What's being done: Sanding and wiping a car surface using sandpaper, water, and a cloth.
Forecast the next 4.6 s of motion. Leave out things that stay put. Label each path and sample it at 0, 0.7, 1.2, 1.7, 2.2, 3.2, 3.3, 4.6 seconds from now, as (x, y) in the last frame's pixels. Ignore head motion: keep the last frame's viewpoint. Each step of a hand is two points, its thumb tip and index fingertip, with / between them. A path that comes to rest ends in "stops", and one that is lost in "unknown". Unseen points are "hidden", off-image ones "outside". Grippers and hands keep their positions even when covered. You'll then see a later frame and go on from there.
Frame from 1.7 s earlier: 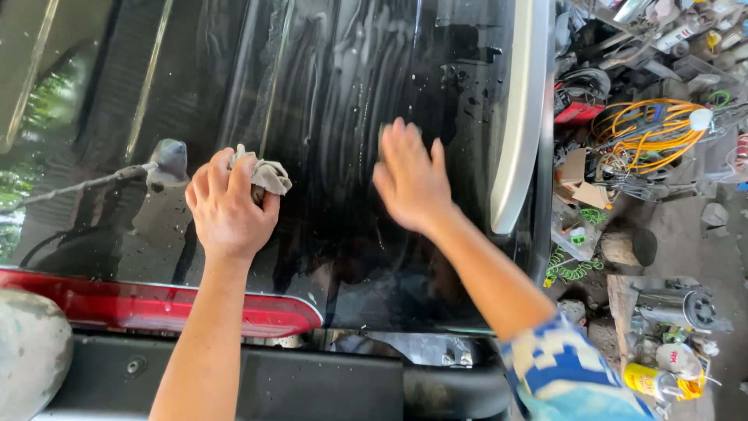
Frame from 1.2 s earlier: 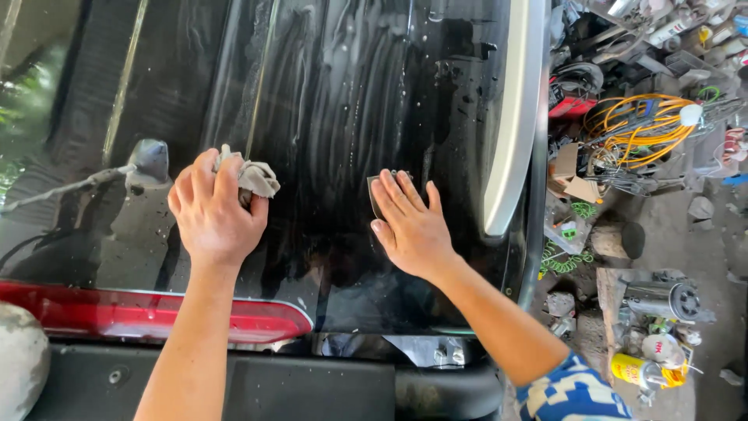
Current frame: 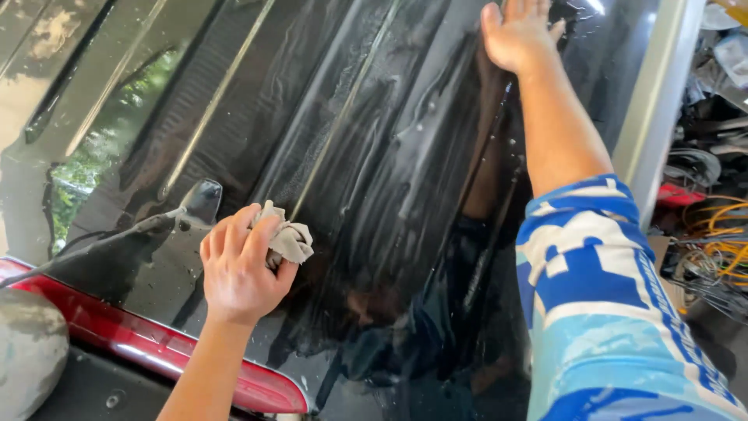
crumpled beige cloth: (284, 236) (288, 239) (274, 244) (280, 239) (280, 229) (484, 214) (477, 198) (333, 172)
small dark gray sandpaper piece: hidden hidden (429, 165) (442, 167) (456, 169) (432, 257) (429, 269) (456, 221)
left hand: (291, 255)/(278, 222) (290, 248)/(278, 215) (275, 254)/(260, 225) (284, 246)/(267, 218) (284, 238)/(267, 211) (478, 212)/(473, 180) (465, 219)/(461, 199) (342, 192)/(326, 159)
right hand: (481, 20)/outside (481, 17)/(497, 6) (411, 184)/(436, 133) unknown

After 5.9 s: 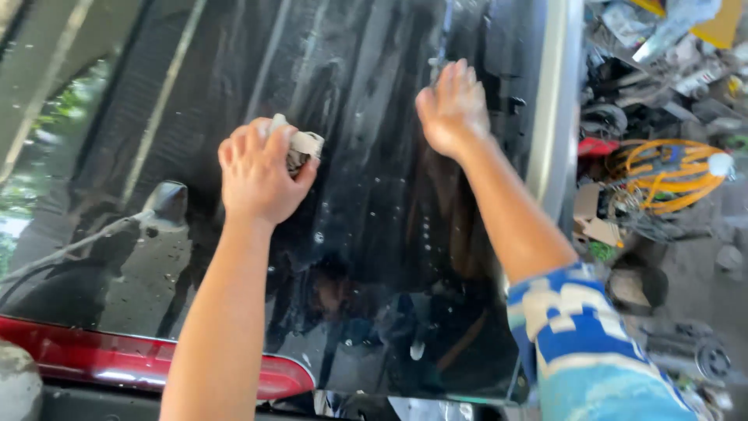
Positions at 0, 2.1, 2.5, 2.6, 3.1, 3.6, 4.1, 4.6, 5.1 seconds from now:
crumpled beige cloth: (299, 146) (299, 169) (306, 172) (306, 171) (316, 176) (320, 178) (317, 172) (309, 174) (320, 158)
small dark gray sandpaper piece: hidden (432, 92) (440, 72) (442, 67) (453, 41) (463, 16) (446, 108) (439, 104) (420, 145)
left hand: (312, 163)/(293, 130) (312, 186)/(291, 150) (317, 188)/(297, 149) (317, 189)/(298, 150) (328, 190)/(308, 154) (330, 191)/(313, 155) (328, 190)/(310, 152) (322, 189)/(300, 154) (330, 173)/(311, 139)

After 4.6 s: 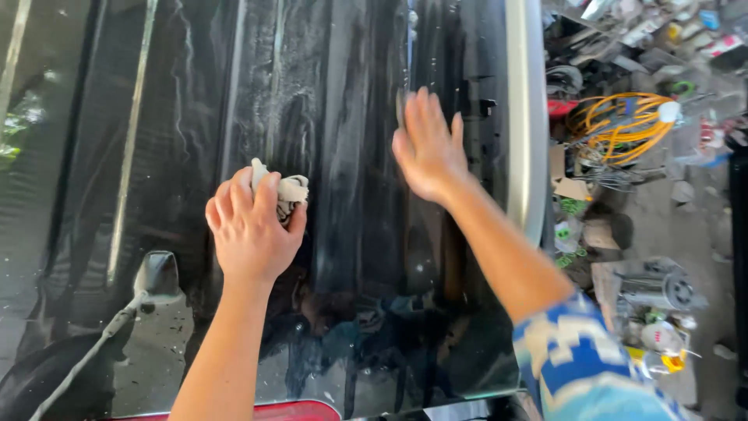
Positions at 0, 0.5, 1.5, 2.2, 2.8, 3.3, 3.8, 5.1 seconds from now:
crumpled beige cloth: (286, 193) (296, 175) (280, 166) (274, 151) (278, 147) (273, 151) (263, 152) (425, 348)
small dark gray sandpaper piece: (413, 113) (396, 156) (361, 248) (405, 248) (416, 263) (416, 186) (389, 139) (360, 241)
left hand: (300, 207)/(275, 174) (307, 190)/(286, 158) (294, 180)/(269, 153) (287, 166)/(260, 138) (282, 170)/(264, 142) (279, 171)/(261, 142) (272, 169)/(253, 146) (351, 259)/(337, 261)
right hand: (399, 134)/(416, 95) (405, 49)/(424, 25) (345, 267)/(363, 212) (386, 260)/(411, 216) (400, 280)/(423, 232) (396, 217)/(420, 171) (365, 172)/(387, 128) (445, 358)/(416, 302)

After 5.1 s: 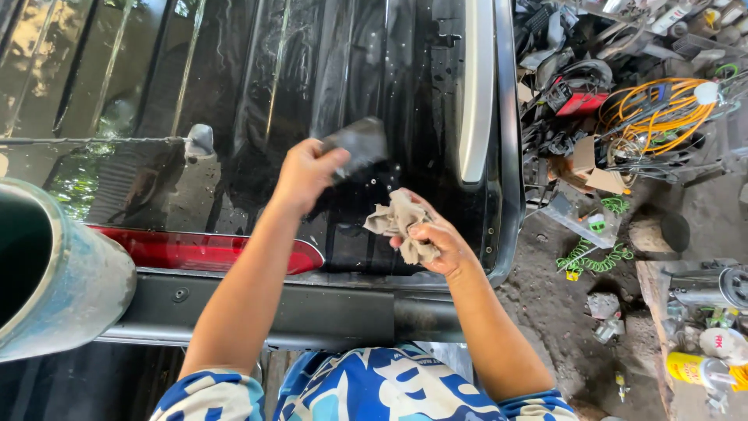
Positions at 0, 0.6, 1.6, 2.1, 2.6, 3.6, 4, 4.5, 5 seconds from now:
crumpled beige cloth: (403, 226) (339, 149) (414, 144) (412, 149) stops
small dark gray sandpaper piece: (356, 146) (348, 128) (336, 82) (351, 72) (375, 65) (365, 104) (368, 157) (352, 121) (352, 92)
left hand: (349, 159)/(339, 163) (373, 173)/(370, 153) (364, 115)/(355, 83) (383, 110)/(375, 78) (397, 93)/(392, 63) (385, 126)/(376, 88) (387, 176)/(386, 134) (376, 134)/(371, 98) (381, 113)/(374, 79)
right hand: (415, 228)/(399, 194) (329, 159)/(338, 138) (400, 147)/(418, 130) (400, 150)/(417, 132) (404, 150)/(423, 133) stops

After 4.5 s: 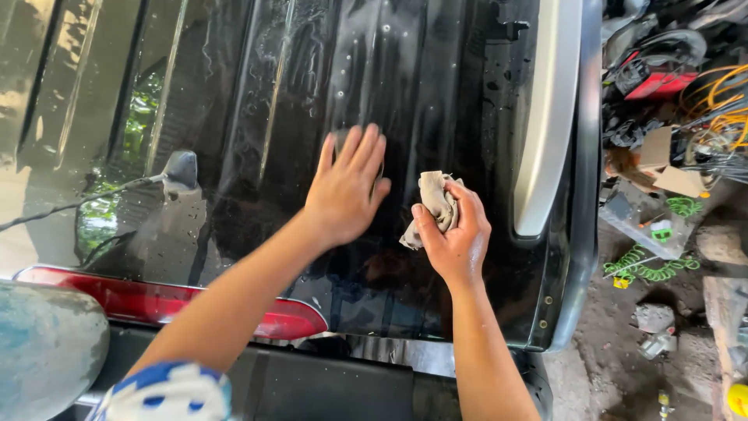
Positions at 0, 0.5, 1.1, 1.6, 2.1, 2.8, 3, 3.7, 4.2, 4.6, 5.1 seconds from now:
crumpled beige cloth: (432, 207) (436, 208) (440, 207) (467, 199) (506, 203) (510, 210) (512, 208) (525, 213) (526, 224) (526, 222) (522, 229)
small dark gray sandpaper piece: (356, 161) (356, 122) hidden hidden (400, 81) hidden hidden hidden hidden hidden hidden
left hand: (388, 176)/(381, 129) (395, 148)/(386, 103) (412, 162)/(414, 115) (426, 113)/(423, 68) (431, 106)/(421, 64) (429, 173)/(412, 130) (440, 209)/(428, 161) (476, 167)/(484, 126) (473, 204)/(488, 159) (491, 210)/(502, 164) (497, 179)/(509, 142)
right hand: (418, 206)/(445, 186) (423, 205)/(450, 185) (425, 206)/(450, 184) (460, 205)/(475, 176) (499, 207)/(519, 180) (500, 212)/(520, 183) (502, 211)/(523, 182) (515, 215)/(534, 188) (523, 221)/(535, 201) (521, 221)/(536, 202) (523, 228)/(535, 207)

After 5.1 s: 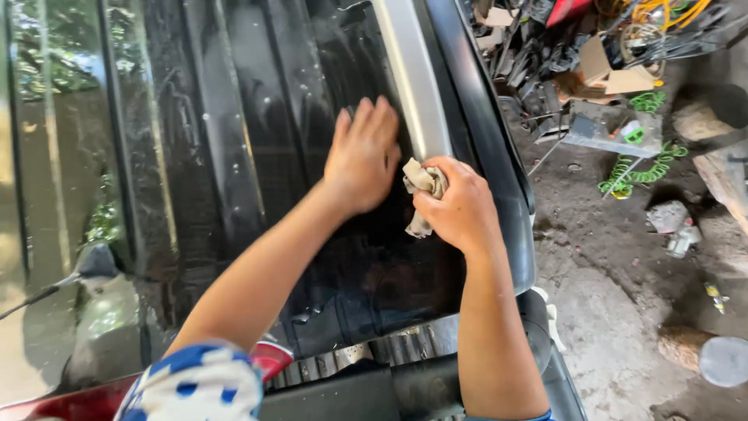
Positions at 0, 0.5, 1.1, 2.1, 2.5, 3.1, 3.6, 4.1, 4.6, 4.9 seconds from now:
small dark gray sandpaper piece: hidden hidden hidden (337, 52) hidden hidden hidden (325, 227) (325, 229) (289, 107)
left hand: (393, 151)/(390, 110) (392, 117)/(385, 79) (394, 155)/(392, 116) (367, 81)/(364, 46) (369, 166)/(376, 125) (365, 144)/(355, 95) (353, 212)/(348, 164) (351, 237)/(343, 191) (356, 243)/(345, 196) (324, 121)/(306, 84)
right hand: (421, 192)/(428, 166) (421, 194)/(427, 168) (425, 194)/(427, 166) (430, 191)/(433, 165) (432, 192)/(435, 165) (431, 187)/(435, 163) (430, 184)/(437, 160) stops

